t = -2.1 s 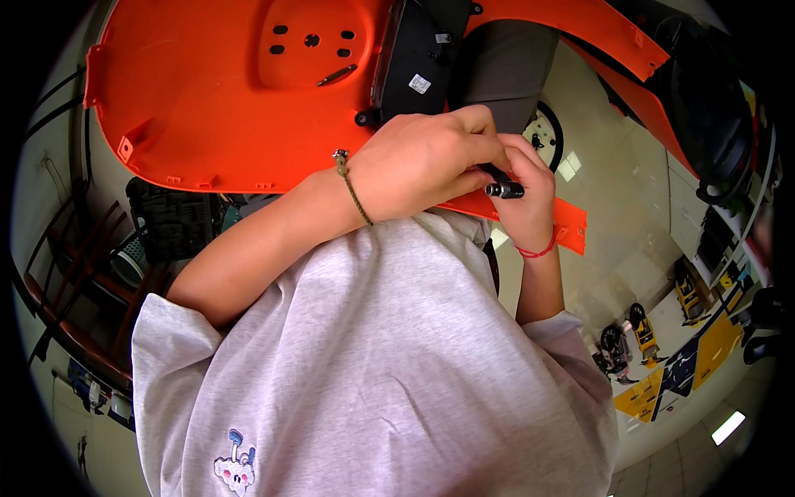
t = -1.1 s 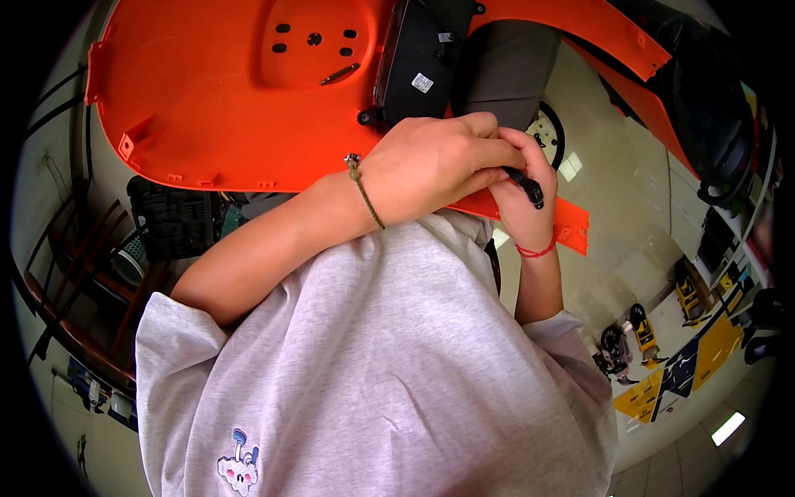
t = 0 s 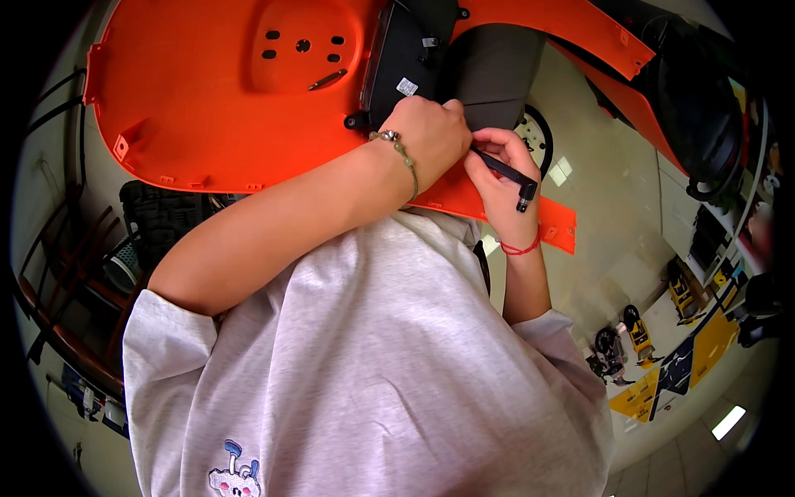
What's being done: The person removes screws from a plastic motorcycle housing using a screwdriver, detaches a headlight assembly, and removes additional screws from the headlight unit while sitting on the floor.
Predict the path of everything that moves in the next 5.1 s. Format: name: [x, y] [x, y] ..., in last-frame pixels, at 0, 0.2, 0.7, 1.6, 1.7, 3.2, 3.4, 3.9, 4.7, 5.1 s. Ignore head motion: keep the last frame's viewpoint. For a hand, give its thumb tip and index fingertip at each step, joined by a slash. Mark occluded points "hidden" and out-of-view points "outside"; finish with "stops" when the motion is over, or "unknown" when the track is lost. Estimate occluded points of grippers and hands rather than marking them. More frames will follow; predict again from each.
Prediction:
black L-shaped ratchet screwdriver: [503, 170] [501, 170] [595, 61] [540, 40] [538, 39] [535, 31] [544, 4] [550, 16] [565, 33] [543, 20]
left hand: [428, 142]/[433, 136] [435, 142]/[437, 134] [450, 112]/[450, 117] [441, 136]/[453, 147] [442, 136]/[453, 147] [533, 52]/[536, 13] [546, 26]/outside [544, 43]/[533, 34] [535, 37]/[538, 20] [543, 44]/[546, 22]
right hand: [467, 153]/[475, 137] [468, 156]/[476, 142] [553, 52]/[566, 41] [506, 25]/[528, 22] [502, 25]/[524, 22] [481, 23]/[493, 11] [473, 19]/[492, 4] [503, 26]/[517, 17] [498, 29]/[509, 19] [505, 36]/[516, 26]

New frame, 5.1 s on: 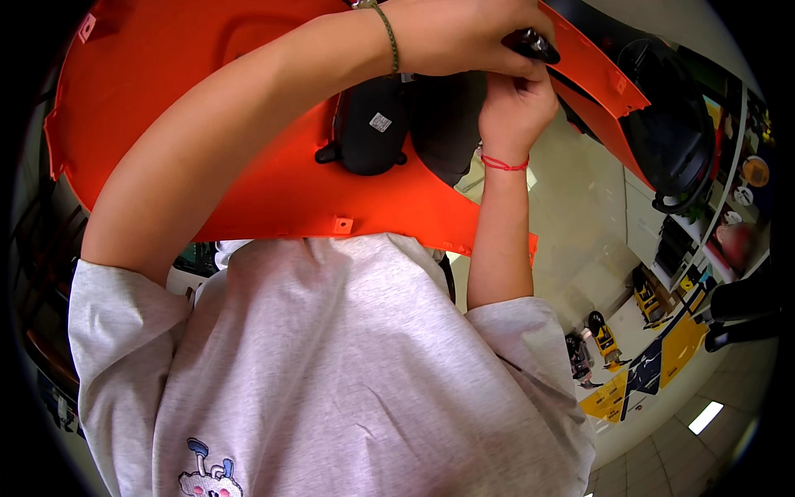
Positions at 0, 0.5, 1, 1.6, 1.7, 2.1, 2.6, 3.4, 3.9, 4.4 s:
black L-shaped ratchet screwdriver: [529, 45] [543, 51] [528, 59] [533, 49] [538, 51] [540, 56] [545, 61] [527, 57] [535, 74] [546, 87]
left hand: [528, 70]/[533, 49] [524, 68]/[528, 44] [521, 66]/[522, 42] [521, 68]/[517, 40] [522, 68]/[517, 41] [522, 75]/[526, 48] [526, 78]/[546, 54] [500, 23]/[490, 19] [468, 43]/[458, 39] [464, 36]/[457, 35]
right hand: [489, 57]/[501, 48] [499, 51]/[504, 50] [487, 52]/[501, 48] [490, 54]/[498, 54] [486, 55]/[498, 54] [490, 55]/[501, 54] [489, 55]/[494, 53] [493, 38]/[500, 35] [500, 55]/[510, 46] [521, 63]/[533, 60]

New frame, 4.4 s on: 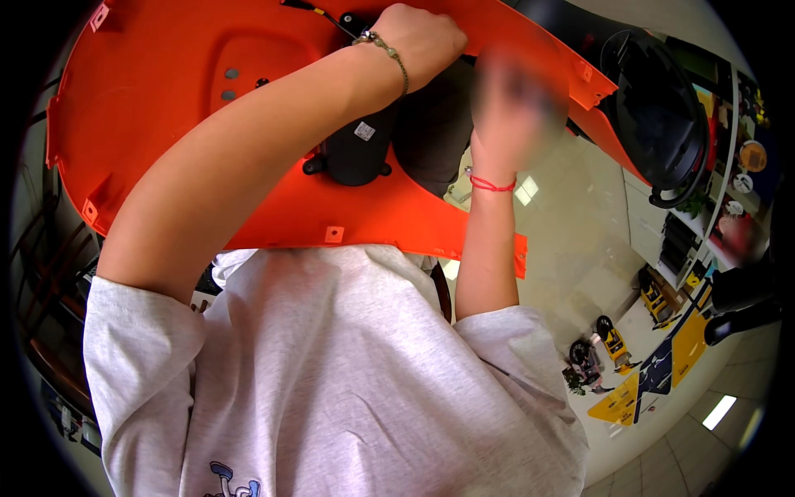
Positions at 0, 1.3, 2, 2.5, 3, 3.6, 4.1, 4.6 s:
black L-shaped ratchet screwdriver: [522, 87] [472, 26] [444, 19] outside outside outside outside outside
left hand: [440, 45]/[433, 45] [334, 192]/[349, 211] [307, 124]/[349, 128] outside/[278, 1] outside [402, 4]/outside [404, 9]/outside [415, 9]/outside
right hand: [494, 65]/[507, 61] [395, 12]/[416, 5] [390, 11]/[416, 8] outside [368, 11]/outside [383, 20]/[390, 4] [385, 14]/[395, 6] [392, 14]/[401, 6]

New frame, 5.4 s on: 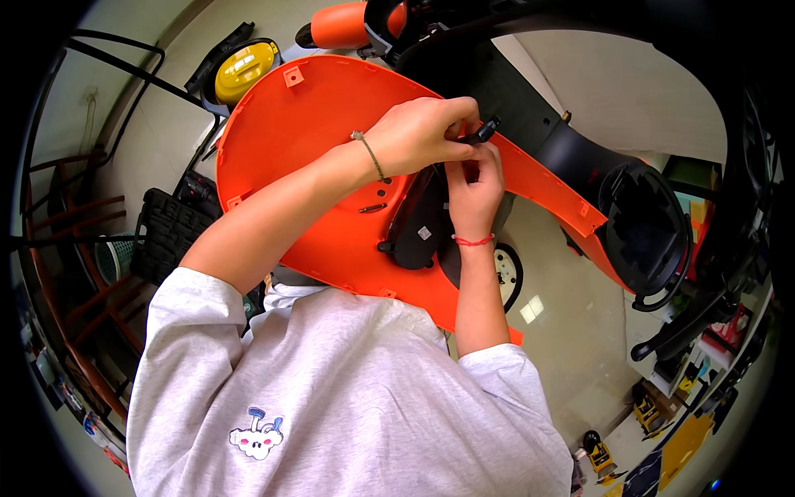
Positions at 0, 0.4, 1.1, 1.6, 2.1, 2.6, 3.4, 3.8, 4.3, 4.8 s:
black L-shaped ratchet screwdriver: [477, 135] [481, 144] [474, 161] [470, 154] [488, 158] [488, 164] [525, 218] [507, 229] [483, 207] [462, 203]
orange plastic motorcycle housing: [353, 214] [353, 214] [353, 214] [353, 214] [353, 214] [353, 214] [353, 214] [353, 214] [353, 214] [346, 189]
left hand: [471, 154]/[462, 132] [472, 158]/[468, 142] [470, 162]/[458, 141] [469, 163]/[464, 137] [422, 153]/[422, 141] [432, 158]/[428, 148] [426, 120]/[435, 133] [344, 158]/[359, 163] [150, 484]/[156, 428] [97, 187]/[114, 187]
right hand: [447, 153]/[461, 146] [451, 153]/[460, 149] [446, 156]/[459, 145] [449, 155]/[459, 145] [468, 158]/[474, 142] [465, 160]/[477, 148] [535, 207]/[526, 198] [511, 217]/[500, 209] [466, 212]/[465, 204] [443, 208]/[442, 206]

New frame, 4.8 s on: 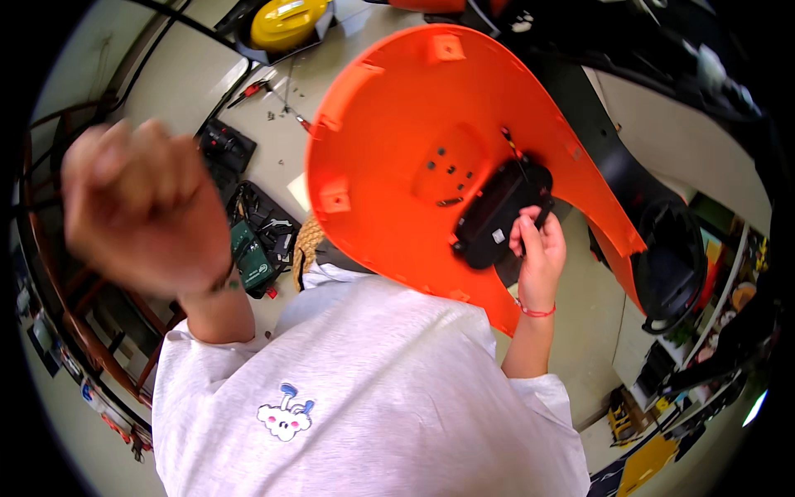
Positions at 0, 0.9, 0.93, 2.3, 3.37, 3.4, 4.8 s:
black L-shaped ratchet screwdriver: [542, 216] hidden hidden [490, 211] [455, 149] [456, 150] [470, 179]
red-handled screwdriver: [302, 122] [310, 141] [311, 141] [230, 195] [469, 278] [470, 279] [601, 296]
orange plastic motorcycle housing: [429, 180] [493, 201] [490, 202] [437, 180] stops
left hand: [100, 184]/[131, 182] [318, 141]/[309, 152] [319, 138]/[311, 150] [239, 284]/[276, 238] [483, 332]/[482, 321] [483, 331]/[482, 320] [511, 305]/[499, 305]
right hand: [523, 218]/[520, 213] [506, 216]/[505, 212] [506, 215]/[505, 210] [494, 197]/[484, 182] [442, 162]/[458, 161] [443, 163]/[459, 161] [634, 321]/[631, 302]

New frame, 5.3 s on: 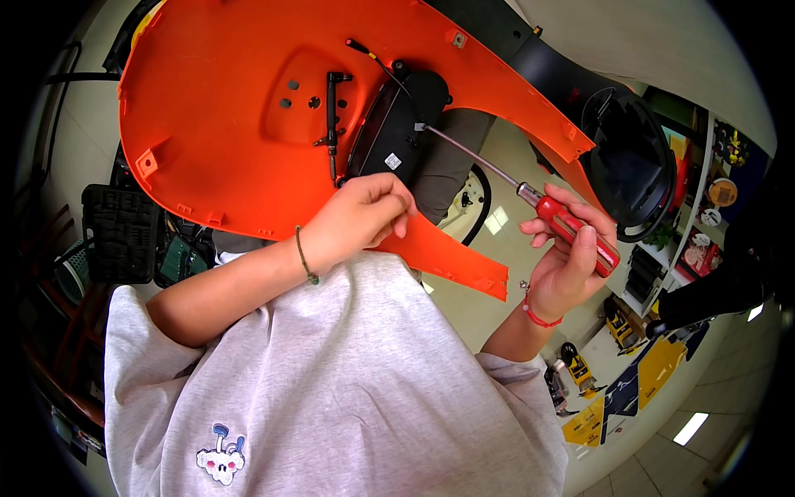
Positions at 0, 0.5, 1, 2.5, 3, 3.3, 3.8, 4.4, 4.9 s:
red-handled screwdriver: [544, 206] [543, 192] [531, 185] [541, 207] [545, 203] [543, 208] [545, 198] [547, 195] [542, 206]
left hand: [400, 205]/[409, 215] [385, 172]/[401, 168] [386, 172]/[403, 166] [388, 173]/[400, 172] [390, 175]/[402, 173] [390, 173]/[402, 173] [435, 116]/[436, 118] [418, 127]/[422, 120] [413, 128]/[423, 118]
right hand: [591, 228]/[574, 201] [579, 205]/[600, 187] [555, 225]/[578, 195] [552, 239]/[583, 196] [567, 223]/[590, 192] [558, 220]/[590, 189] [555, 227]/[593, 204] [555, 223]/[620, 185] [527, 215]/[555, 190]

